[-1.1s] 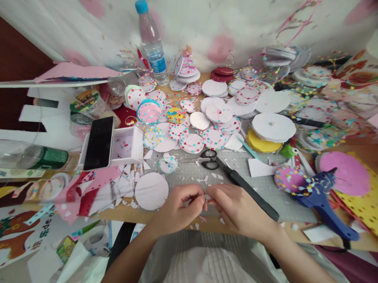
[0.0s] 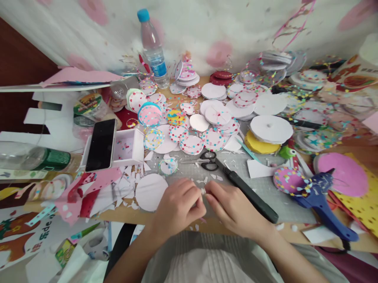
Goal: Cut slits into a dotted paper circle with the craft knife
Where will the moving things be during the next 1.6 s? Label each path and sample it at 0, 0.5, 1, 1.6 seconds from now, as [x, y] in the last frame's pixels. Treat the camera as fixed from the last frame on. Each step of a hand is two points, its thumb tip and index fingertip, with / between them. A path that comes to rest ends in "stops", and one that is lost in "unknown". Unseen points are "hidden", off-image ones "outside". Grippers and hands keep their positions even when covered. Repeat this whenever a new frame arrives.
small white paper scrap: [203, 191] [206, 196] [219, 188] [208, 192]
left hand: [196, 195]/[196, 208] [201, 202]/[200, 214] [172, 181]/[167, 198] [206, 195]/[207, 193]
right hand: [206, 195]/[210, 204] [205, 203]/[210, 210] [215, 192]/[217, 201] [209, 198]/[205, 198]

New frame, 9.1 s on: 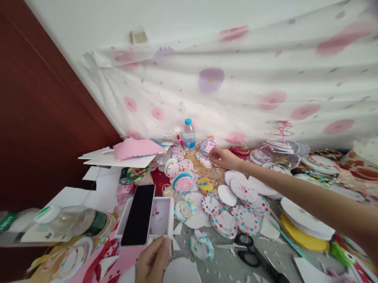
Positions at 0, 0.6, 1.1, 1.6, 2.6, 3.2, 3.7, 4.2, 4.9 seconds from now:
black craft knife: [269, 267] [269, 267] [269, 267] [269, 267] [269, 267] [269, 267] [269, 267] [269, 267] outside
layered dotted paper circle: hidden [199, 162] [199, 162] [199, 162] hidden [197, 164] [201, 147] [234, 208] outside
tiered paper cake with pink spiral topper: hidden [210, 145] [206, 145] [212, 147] [218, 148] stops

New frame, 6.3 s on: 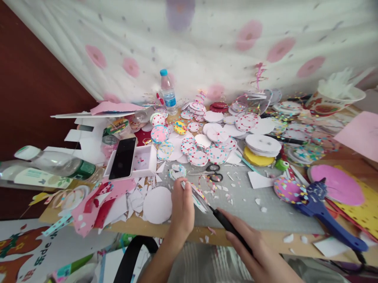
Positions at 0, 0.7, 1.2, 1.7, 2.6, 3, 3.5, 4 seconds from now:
black craft knife: [230, 228] [229, 235] [230, 238] [236, 239] [237, 238] [229, 232] [241, 234] hidden
layered dotted paper circle: hidden [196, 198] hidden hidden [202, 200] [204, 199] [206, 198] [209, 197]
right hand: [229, 236]/[216, 211] [230, 247]/[216, 216] [230, 247]/[215, 218] [238, 246]/[220, 220] [238, 247]/[220, 223] [234, 239]/[216, 215] [243, 238]/[225, 216] unknown

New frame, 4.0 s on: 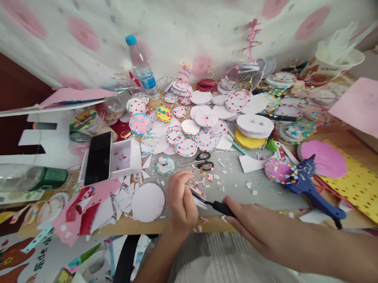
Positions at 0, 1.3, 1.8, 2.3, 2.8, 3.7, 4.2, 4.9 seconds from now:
black craft knife: hidden [220, 206] [214, 202] [245, 204] [233, 200] [233, 199] [236, 204] [241, 214]
layered dotted paper circle: [198, 196] [195, 191] [191, 193] [216, 196] [209, 193] [209, 191] [219, 202] [152, 187]
left hand: [185, 188]/[195, 179] [183, 186]/[179, 164] [172, 184]/[173, 164] [196, 182]/[201, 166] [193, 179]/[198, 162] [193, 177]/[197, 159] [207, 194]/[208, 172] [172, 195]/[140, 172]

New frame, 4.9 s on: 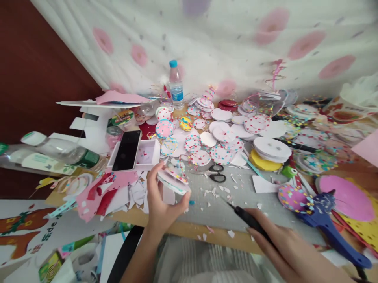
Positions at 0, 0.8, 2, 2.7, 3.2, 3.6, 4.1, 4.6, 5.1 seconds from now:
black craft knife: [252, 222] [264, 193] [255, 192] [249, 222] [234, 213] [225, 208] [222, 207] [231, 206] [241, 204]
layered dotted paper circle: [174, 180] [211, 198] [210, 200] [204, 201] [202, 199] [201, 195] [202, 193] [227, 196] [220, 192]
left hand: [189, 191]/[166, 165] [220, 210]/[208, 178] [207, 188]/[202, 182] [190, 194]/[199, 193] [193, 191]/[198, 194] [189, 183]/[197, 189] [191, 178]/[198, 186] [216, 187]/[222, 187] [206, 185]/[210, 197]
right hand: [250, 228]/[240, 214] [220, 206]/[211, 189] [252, 195]/[253, 188] [259, 236]/[238, 212] unknown

